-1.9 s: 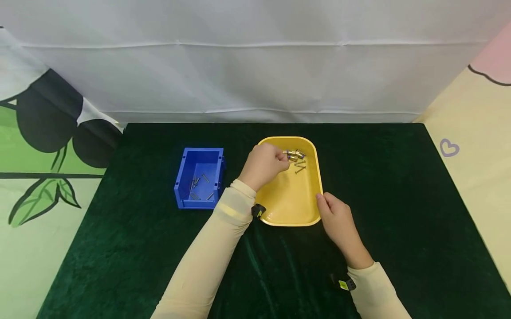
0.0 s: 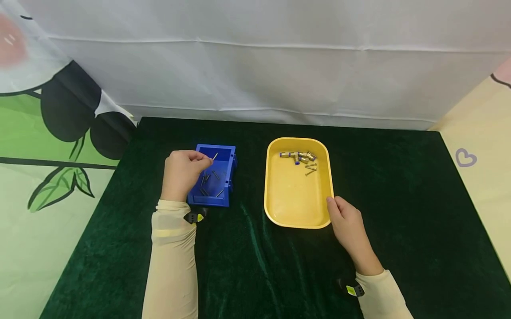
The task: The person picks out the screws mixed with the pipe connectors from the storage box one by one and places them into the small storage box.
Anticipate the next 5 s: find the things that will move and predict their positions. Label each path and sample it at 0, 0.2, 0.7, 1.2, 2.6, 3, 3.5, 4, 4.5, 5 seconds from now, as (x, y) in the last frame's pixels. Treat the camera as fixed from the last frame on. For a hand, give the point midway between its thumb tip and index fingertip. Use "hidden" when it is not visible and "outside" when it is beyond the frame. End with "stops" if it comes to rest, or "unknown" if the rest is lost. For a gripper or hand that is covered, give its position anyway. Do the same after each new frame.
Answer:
thin silver screw: (311, 172) (311, 172) (311, 172) (311, 172) (311, 172) (311, 172) (311, 173) (299, 170) (285, 166) (270, 163)
left hand: (203, 161) (202, 161) (211, 157) (260, 162) (301, 165) (298, 169) (296, 173) (297, 170) (285, 166) (259, 166)

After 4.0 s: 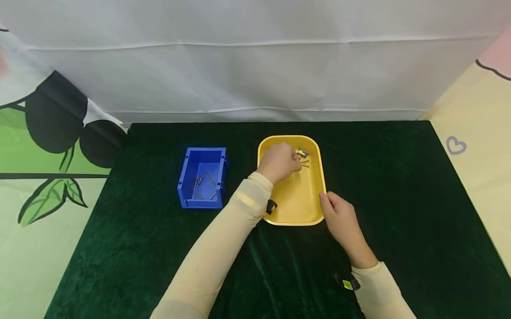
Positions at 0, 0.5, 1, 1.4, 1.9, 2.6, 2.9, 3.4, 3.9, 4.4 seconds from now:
thin silver screw: (290, 168) (276, 165) (260, 162) (232, 157) (208, 160) (208, 178) stops
left hand: (288, 168) (275, 165) (249, 167) (222, 164) (198, 165) (194, 166) (212, 160) (254, 153) (279, 148) unknown

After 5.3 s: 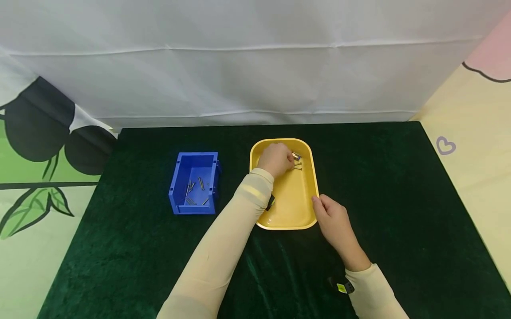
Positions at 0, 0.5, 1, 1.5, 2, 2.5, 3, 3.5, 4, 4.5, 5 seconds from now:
thin silver screw: (297, 165) (296, 167) (294, 166) (292, 161) (279, 157) (257, 157) (226, 158) (201, 167) (195, 170) (205, 188) (205, 188)
left hand: (284, 165) (280, 168) (276, 166) (278, 165) (269, 159) (245, 160) (216, 163) (191, 172) (186, 175) (190, 175) (236, 159)

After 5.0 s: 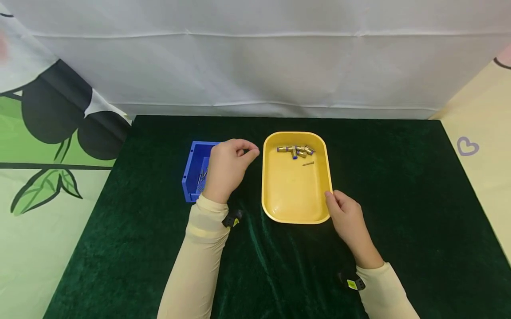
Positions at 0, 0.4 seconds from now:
left hand: (250, 150) (281, 148)

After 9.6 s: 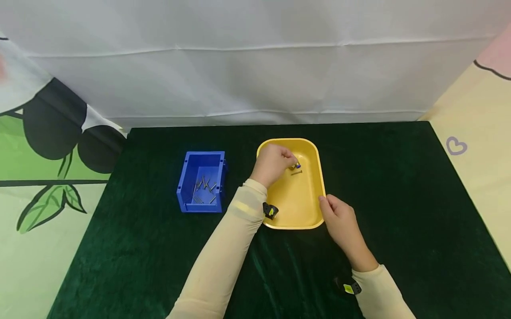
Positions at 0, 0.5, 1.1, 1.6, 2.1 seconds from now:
left hand: (288, 161) (282, 169) (282, 172) (283, 175) unknown

